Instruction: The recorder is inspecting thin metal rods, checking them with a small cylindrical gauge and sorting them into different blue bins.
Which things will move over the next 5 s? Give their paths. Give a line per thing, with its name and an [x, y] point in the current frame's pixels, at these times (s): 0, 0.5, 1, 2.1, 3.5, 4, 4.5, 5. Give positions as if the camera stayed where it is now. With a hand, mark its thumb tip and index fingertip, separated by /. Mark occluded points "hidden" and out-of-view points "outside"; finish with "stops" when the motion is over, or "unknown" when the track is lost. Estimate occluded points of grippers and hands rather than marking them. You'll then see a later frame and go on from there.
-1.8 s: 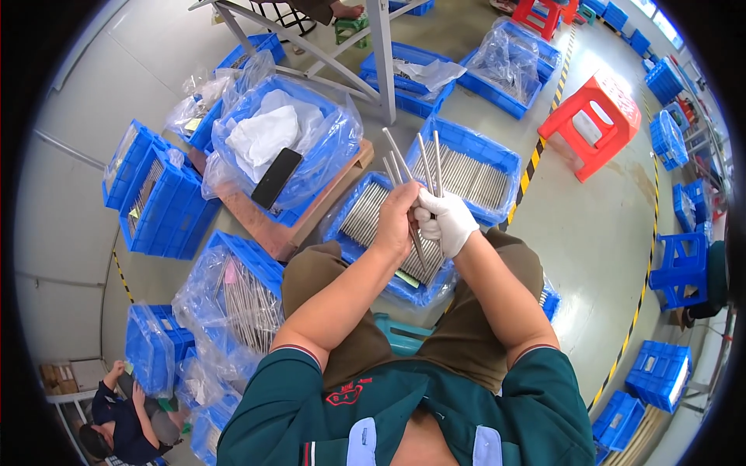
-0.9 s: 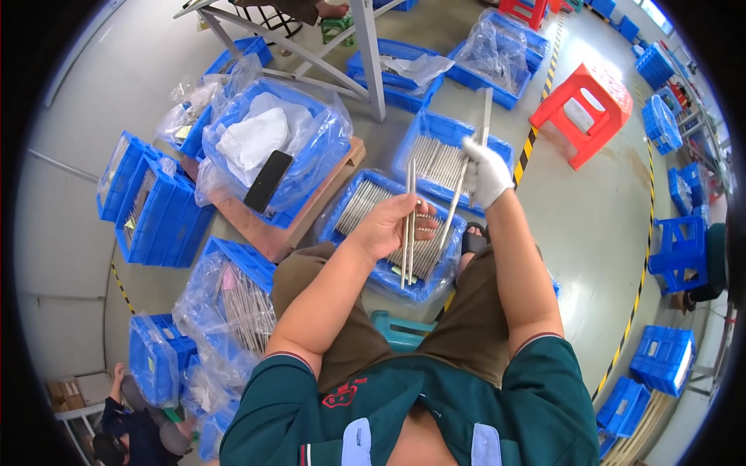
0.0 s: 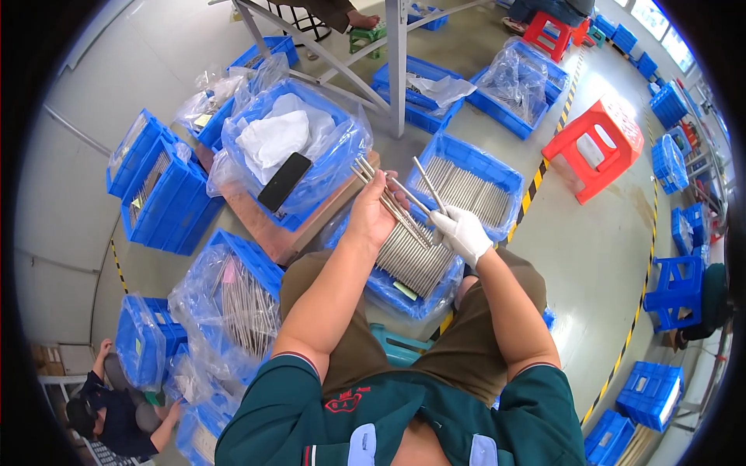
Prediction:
bunch of thin metal rods: [402, 207] [402, 210] [416, 218] [443, 249] [397, 212] [411, 222] [420, 243] [420, 254]
left hand: [378, 172]/[391, 176] [386, 175]/[401, 178] [419, 199]/[431, 207] [444, 234]/[447, 254] [383, 172]/[400, 179] [409, 190]/[422, 194] [425, 207]/[433, 223] [431, 227]/[438, 244]
right hand: [434, 213]/[430, 224] [430, 216]/[423, 212] [428, 206]/[418, 202] [485, 159]/[481, 169] [428, 227]/[417, 209] [422, 213]/[424, 188] [431, 186]/[425, 202] [499, 155]/[495, 173]

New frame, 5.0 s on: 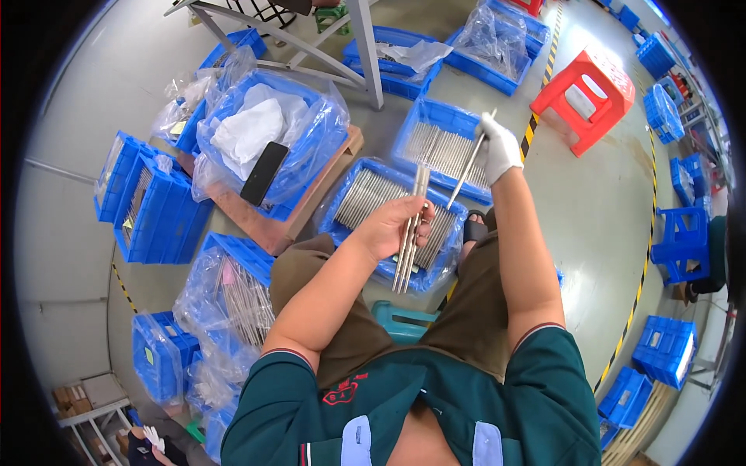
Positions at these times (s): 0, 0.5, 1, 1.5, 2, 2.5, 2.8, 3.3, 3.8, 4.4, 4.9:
small cylindrical metal gauge: hidden hidden [406, 187] [387, 187] [383, 179] [387, 180] [389, 180] [387, 180] [389, 182] [361, 170] [341, 168]
bunch of thin metal rods: [411, 227] [411, 222] [474, 185] [480, 147] [467, 172] [469, 166] [465, 167] hidden hidden hidden hidden
left hand: [418, 198]/[429, 214] [412, 192]/[425, 208] [401, 183]/[409, 194] [383, 179]/[396, 195] [378, 170]/[391, 190] [381, 171]/[394, 190] [383, 171]/[396, 190] [382, 171]/[395, 191] [382, 174]/[397, 191] [351, 163]/[368, 173] [326, 163]/[349, 169]
right hand: [483, 114]/[481, 132] [411, 174]/[432, 207] [482, 144]/[477, 152] [483, 125]/[482, 131] [461, 161]/[465, 165] [466, 161]/[476, 165] [464, 162]/[469, 166] [447, 155]/[459, 159] [460, 161]/[461, 164] [422, 145]/[430, 152] [383, 220]/[393, 223]

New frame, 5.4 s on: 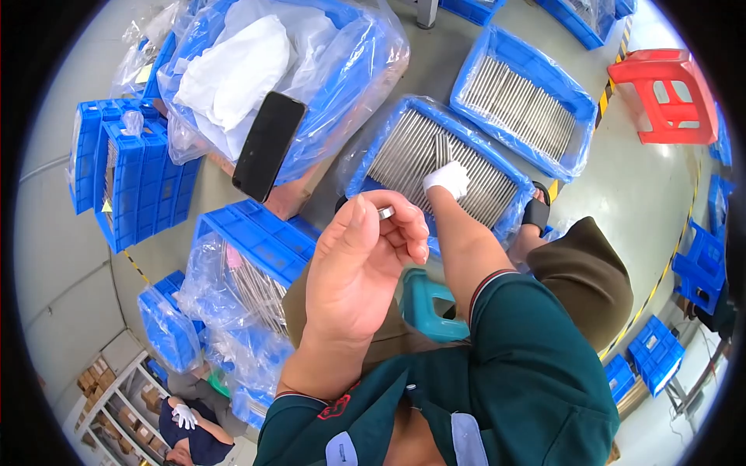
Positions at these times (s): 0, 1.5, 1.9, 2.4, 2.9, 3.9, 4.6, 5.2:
small cylindrical metal gauge: [386, 213] [441, 147] [423, 124] [442, 141] [448, 147] hidden hidden hidden
bunch of thin metal rods: [443, 157] [548, 159] [527, 173] [526, 187] [523, 193] [585, 175] [669, 223] [591, 184]
left hand: [350, 205]/[402, 212] [425, 140]/[452, 151] [397, 122]/[433, 125] [425, 133]/[453, 133] [430, 141]/[461, 144] [528, 208]/[539, 210] [556, 305]/[546, 317] [558, 303]/[550, 303]
right hand: [440, 175]/[450, 172] [527, 216]/[521, 214] [525, 229]/[528, 234] [526, 236]/[524, 229] [527, 245]/[526, 235] [568, 219]/[560, 213] [659, 174]/[648, 189] [548, 224]/[539, 208]

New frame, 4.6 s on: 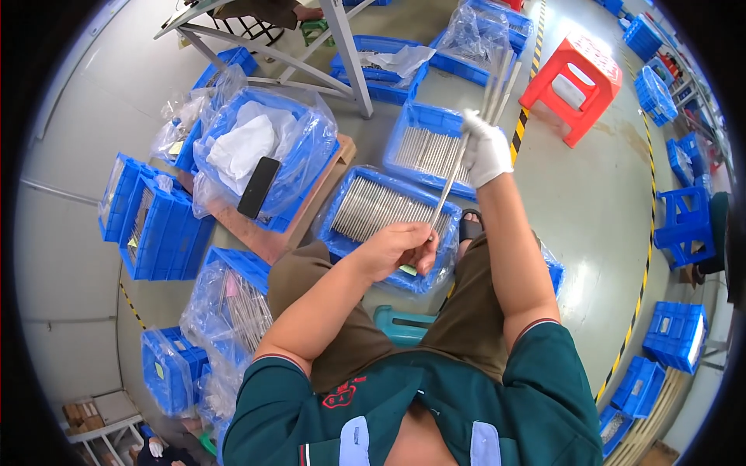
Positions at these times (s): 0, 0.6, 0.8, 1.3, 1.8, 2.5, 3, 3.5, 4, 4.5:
bunch of thin metal rods: [480, 128] [393, 136] [387, 132] [378, 168] [387, 162] [378, 160] [383, 161] [400, 147] [440, 185] [394, 181]
left hand: [421, 222]/[427, 240] [408, 209]/[418, 223] [388, 186]/[396, 196] [312, 150]/[332, 151] [359, 159]/[375, 160] [353, 157]/[366, 160] [372, 164]/[383, 171] [380, 163]/[389, 176] [425, 218]/[426, 239] [394, 192]/[407, 209]
right hand: [464, 112]/[466, 127] [386, 171]/[393, 174] [394, 163]/[406, 168] [396, 189]/[400, 193] [399, 178]/[402, 183] [384, 181]/[389, 187] [386, 173]/[388, 181] [412, 146]/[412, 153] [455, 112]/[452, 125] [387, 177]/[394, 185]

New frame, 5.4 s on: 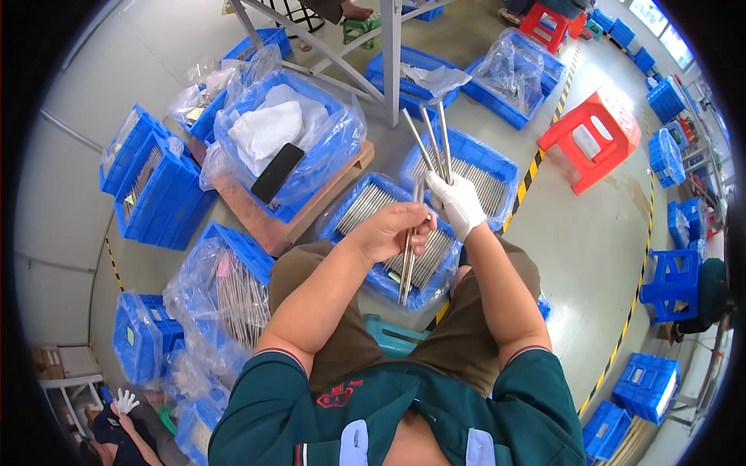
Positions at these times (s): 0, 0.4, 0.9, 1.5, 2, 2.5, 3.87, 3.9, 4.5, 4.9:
bunch of thin metal rods: [424, 192] [400, 189] [413, 190] [428, 202] [437, 220] [407, 217] [407, 204] [407, 204] [421, 229] [432, 234]
left hand: [422, 208]/[431, 225] [360, 151]/[376, 157] [399, 168]/[415, 175] [426, 200]/[431, 214] [418, 207]/[427, 226] [407, 197]/[419, 211] [407, 183]/[419, 191] [410, 184]/[421, 192] [427, 200]/[431, 219] [435, 226]/[437, 243]
right hand: [431, 173]/[431, 191] [424, 203]/[426, 218] [427, 196]/[425, 202] [444, 166]/[444, 180] [477, 146]/[475, 162] [413, 183]/[412, 198] [421, 194]/[417, 199] [422, 193]/[419, 200] [437, 172]/[433, 185] [498, 141]/[494, 157]

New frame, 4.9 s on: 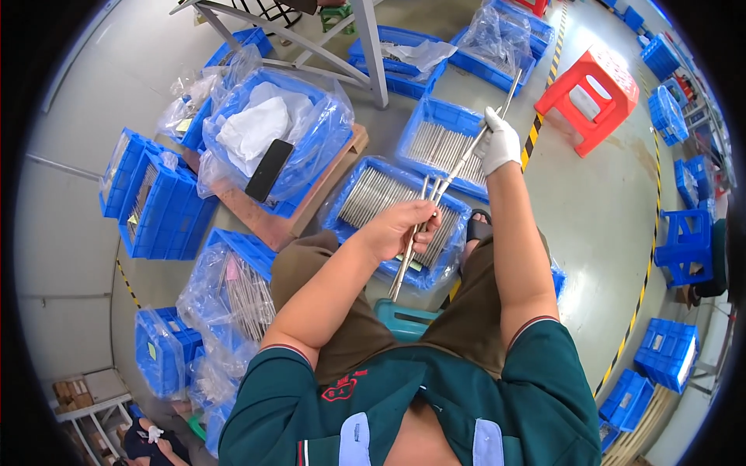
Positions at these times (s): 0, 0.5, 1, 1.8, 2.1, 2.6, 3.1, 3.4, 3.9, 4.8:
bunch of thin metal rods: [429, 212] [398, 213] [370, 186] [399, 195] [397, 202] [415, 235] [408, 221] [438, 209] [473, 139] [462, 160]
left hand: [430, 204]/[434, 222] [399, 179]/[411, 194] [342, 145]/[362, 150] [402, 167]/[414, 173] [400, 169]/[409, 181] [424, 205]/[431, 221] [408, 186]/[421, 203] [410, 189]/[417, 201] [370, 180]/[382, 189] [376, 167]/[391, 184]
right hand: [487, 108]/[485, 125] [395, 164]/[410, 177] [416, 184]/[409, 195] [408, 170]/[397, 160] [416, 152]/[409, 161] [477, 109]/[474, 126] [411, 167]/[429, 201] [438, 152]/[435, 165] [479, 115]/[476, 122] [460, 154]/[465, 156]

